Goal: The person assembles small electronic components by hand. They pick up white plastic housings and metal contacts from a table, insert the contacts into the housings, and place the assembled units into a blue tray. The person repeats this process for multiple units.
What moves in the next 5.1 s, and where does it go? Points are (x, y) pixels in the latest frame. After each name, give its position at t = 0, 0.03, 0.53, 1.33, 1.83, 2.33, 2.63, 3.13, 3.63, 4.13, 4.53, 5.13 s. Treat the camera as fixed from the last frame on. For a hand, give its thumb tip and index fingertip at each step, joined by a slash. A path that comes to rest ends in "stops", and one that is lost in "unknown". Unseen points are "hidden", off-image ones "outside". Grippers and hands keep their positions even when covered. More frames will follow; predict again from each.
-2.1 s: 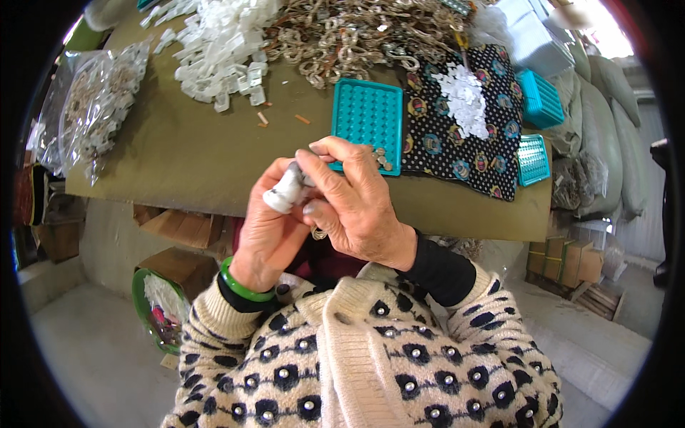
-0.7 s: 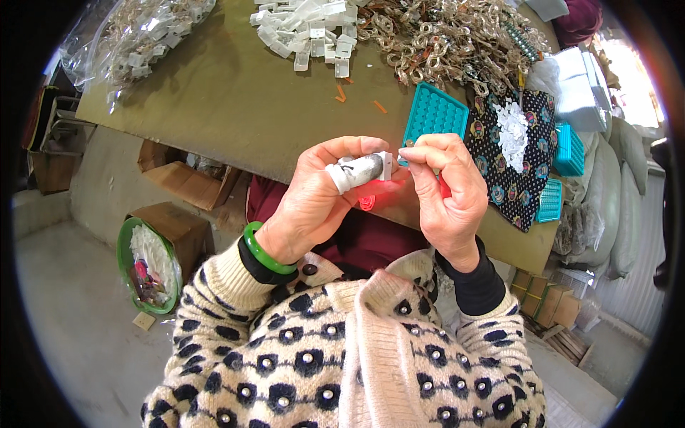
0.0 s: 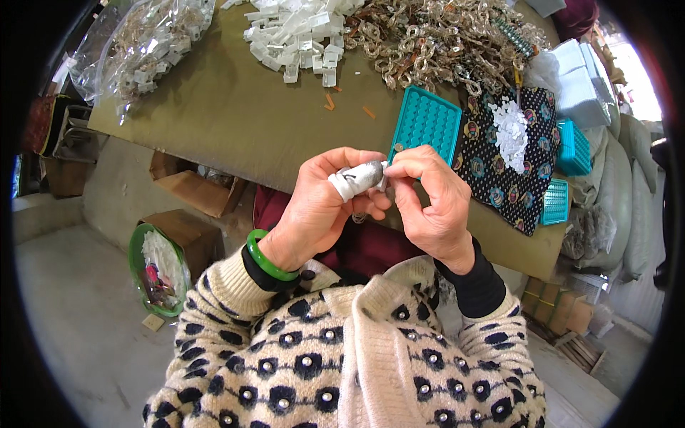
white battery housing with coiled wire: (381, 179) (382, 177) (379, 161) (337, 153) (356, 177) (327, 158) (326, 164) hidden hidden hidden hidden hidden
coiled wire with metal contact: hidden hidden hidden (420, 36) (430, 38) (428, 92) (393, 130) (377, 152) (430, 175) (469, 172) (420, 164) (105, 137)
left hand: (366, 163)/(381, 159) (368, 164)/(382, 161) (363, 152)/(378, 144) (362, 150)/(365, 146) (366, 155)/(373, 146) (324, 120)/(350, 104) (333, 124)/(350, 118) (346, 153)/(351, 141) (360, 158)/(369, 153) (400, 166)/(405, 162) (416, 177)/(413, 170) (111, 153)/(112, 146)
right hand: (397, 176)/(396, 169) (399, 176)/(399, 168) (404, 139)/(408, 135) (450, 18)/(450, 33) (446, 28)/(438, 29) (449, 80)/(440, 89) (417, 132)/(415, 123) (378, 163)/(378, 149) (432, 179)/(429, 178) (487, 150)/(478, 140) (434, 143)/(428, 137) (371, 154)/(359, 152)

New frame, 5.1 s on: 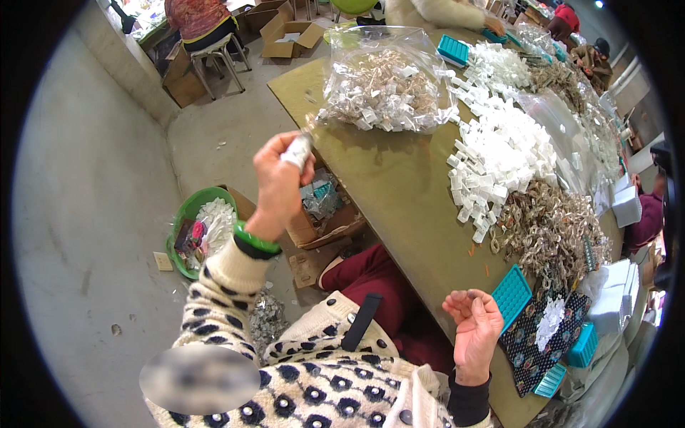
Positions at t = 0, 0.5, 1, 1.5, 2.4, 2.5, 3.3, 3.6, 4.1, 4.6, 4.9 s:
white hinged plastic housing: hidden hidden hidden hidden (464, 261) (463, 257) (454, 252) (458, 249) (469, 250) (464, 256) (456, 267)
coiled wire with switch contact: hidden hidden hidden hidden hidden hidden (533, 232) (521, 245) (506, 274) (489, 300) (476, 305)
left hand: (305, 142)/(310, 137) (306, 90)/(309, 88) (364, 216)/(379, 208) (443, 251)/(450, 246) (463, 264)/(469, 257) (461, 260)/(466, 254) (462, 261)/(458, 256) (466, 262)/(465, 255) (476, 264)/(476, 255) (474, 275)/(471, 259) (466, 284)/(463, 271)
right hand: (480, 297)/(472, 292) (478, 295)/(469, 292) (508, 253)/(503, 251) (493, 221)/(496, 220) (482, 262)/(480, 265) (490, 249)/(493, 248) (537, 231)/(535, 223) (527, 251)/(529, 238) (503, 273)/(508, 260) (478, 288)/(486, 287) (472, 297)/(478, 295)

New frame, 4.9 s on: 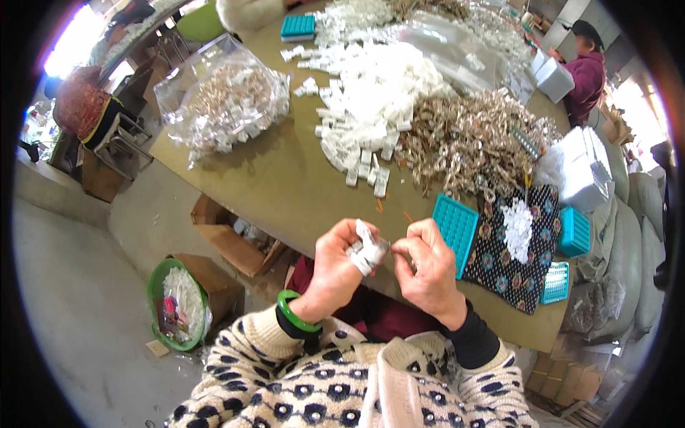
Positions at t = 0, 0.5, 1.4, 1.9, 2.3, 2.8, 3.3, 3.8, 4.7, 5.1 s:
white battery housing with coiled wire: hidden hidden hidden (374, 241) (373, 248) (360, 247) (355, 253) (350, 247) hidden hidden
white hinged plastic housing: (364, 233) (362, 239) (397, 242) (399, 224) (402, 232) (387, 232) (384, 232) (377, 227) (397, 248) (391, 255)
coiled wire with switch contact: (407, 260) (416, 271) (438, 258) (450, 255) (444, 262) (428, 275) (409, 267) (404, 260) (402, 290) (403, 291)
left hand: (384, 244)/(375, 233) (380, 251)/(373, 238) (402, 253)/(406, 236) (391, 242)/(397, 225) (395, 254)/(395, 235) (389, 252)/(385, 238) (381, 244)/(377, 227) (376, 239)/(375, 213) (390, 252)/(398, 247) (396, 258)/(392, 257)
right hand: (400, 254)/(401, 249) (394, 263)/(397, 249) (416, 248)/(419, 248) (427, 243)/(430, 240) (418, 252)/(418, 250) (405, 255)/(408, 251) (401, 246)/(405, 248) (389, 254)/(390, 260) (458, 250)/(462, 247) (460, 258)/(462, 253)

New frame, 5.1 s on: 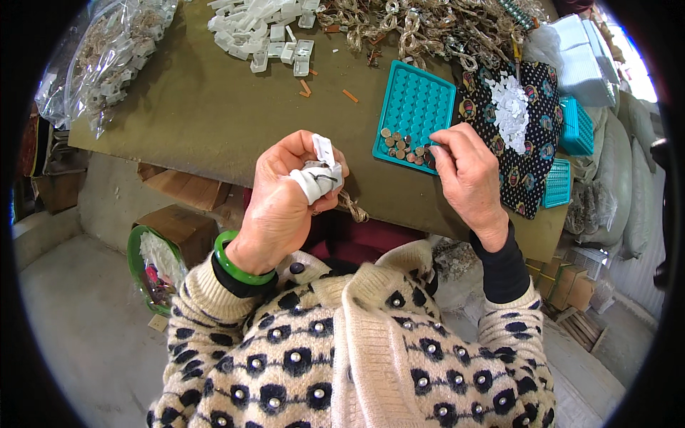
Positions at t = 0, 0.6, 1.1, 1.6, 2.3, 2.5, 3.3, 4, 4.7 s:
white battery housing with coiled wire: hidden (317, 154) (321, 166) (328, 164) hidden hidden hidden hidden hidden
white hinged plastic housing: (326, 158) (353, 130) (366, 143) (372, 139) (365, 140) (367, 133) (366, 136) (366, 148) (387, 143)
coiled wire with switch contact: (354, 209) hidden hidden hidden (380, 206) (375, 188) (373, 195) (375, 199) (375, 209)
left hand: (334, 161)/(331, 160) (346, 153)/(350, 125) (363, 168)/(362, 138) (366, 166)/(367, 136) (354, 148)/(363, 136) (346, 144)/(361, 127) (339, 154)/(357, 130) (342, 161)/(348, 158) (352, 153)/(364, 139)
right hand: (437, 148)/(439, 142) (427, 153)/(431, 148) (385, 164)/(375, 151) (390, 151)/(391, 142) (434, 156)/(437, 143) (430, 165)/(432, 150) (387, 151)/(394, 140) (370, 166)/(376, 136) (403, 130)/(399, 109)

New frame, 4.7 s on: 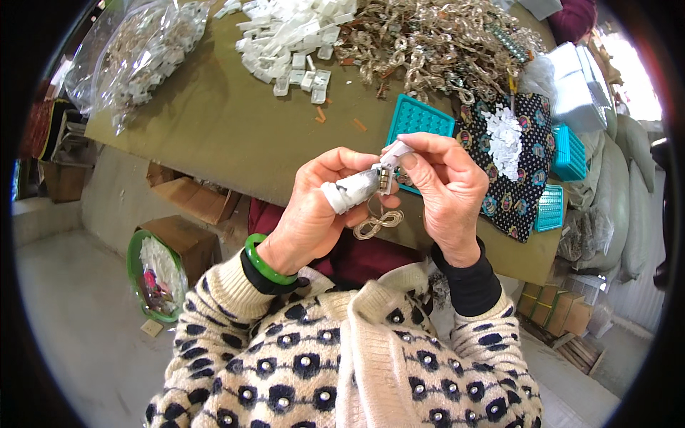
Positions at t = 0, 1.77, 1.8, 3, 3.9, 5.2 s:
white hinged plastic housing: (391, 166) (363, 193) (362, 193) (369, 187) (370, 196) (363, 205)
coiled wire with switch contact: (378, 224) (347, 242) (358, 246) (373, 215) (354, 236) hidden
left hand: (361, 173)/(371, 162) (352, 178)/(350, 179) (353, 177)/(352, 177) (347, 181)/(361, 167) (352, 190)/(366, 174) (355, 190)/(352, 179)
right hand: (405, 156)/(402, 137) (352, 194)/(361, 169) (355, 198)/(363, 170) (474, 164)/(477, 157) (395, 192)/(388, 186) (395, 209)/(397, 206)

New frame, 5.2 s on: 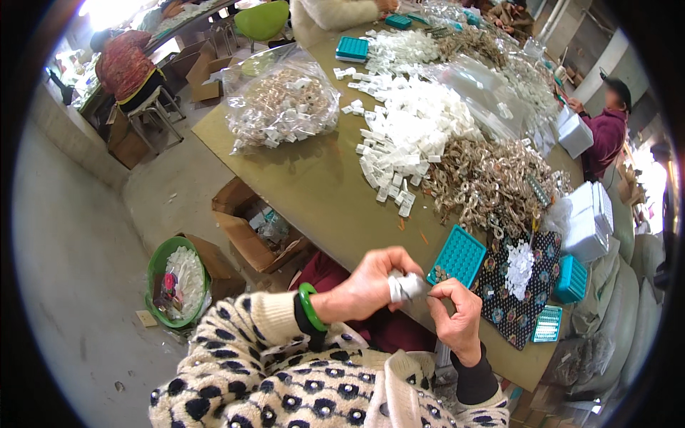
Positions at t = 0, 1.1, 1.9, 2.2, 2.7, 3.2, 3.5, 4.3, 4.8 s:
coiled wire with orange-tipped contact: hidden hidden (493, 207) (484, 226) (450, 245) (445, 275) (435, 281) (424, 272) (434, 273)
translucent hinged plastic housing: (407, 203) (407, 203) (407, 203) (407, 203) (407, 203) (407, 203) (407, 203) (407, 203) (419, 219)
left hand: (419, 276)/(417, 270) (394, 260)/(403, 251) (419, 247)/(425, 239) (451, 236)/(453, 215) (437, 245)/(440, 237) (425, 260)/(423, 264) (420, 272)/(415, 275) (397, 205)/(401, 195) (402, 216)/(416, 207)
right hand: (433, 299)/(436, 295) (465, 210)/(476, 217) (506, 200)/(502, 203) (496, 225)/(488, 227) (458, 252)/(455, 237) (438, 274)/(442, 267) (431, 283)/(436, 280) (425, 276)/(426, 270) (439, 262)/(439, 257)

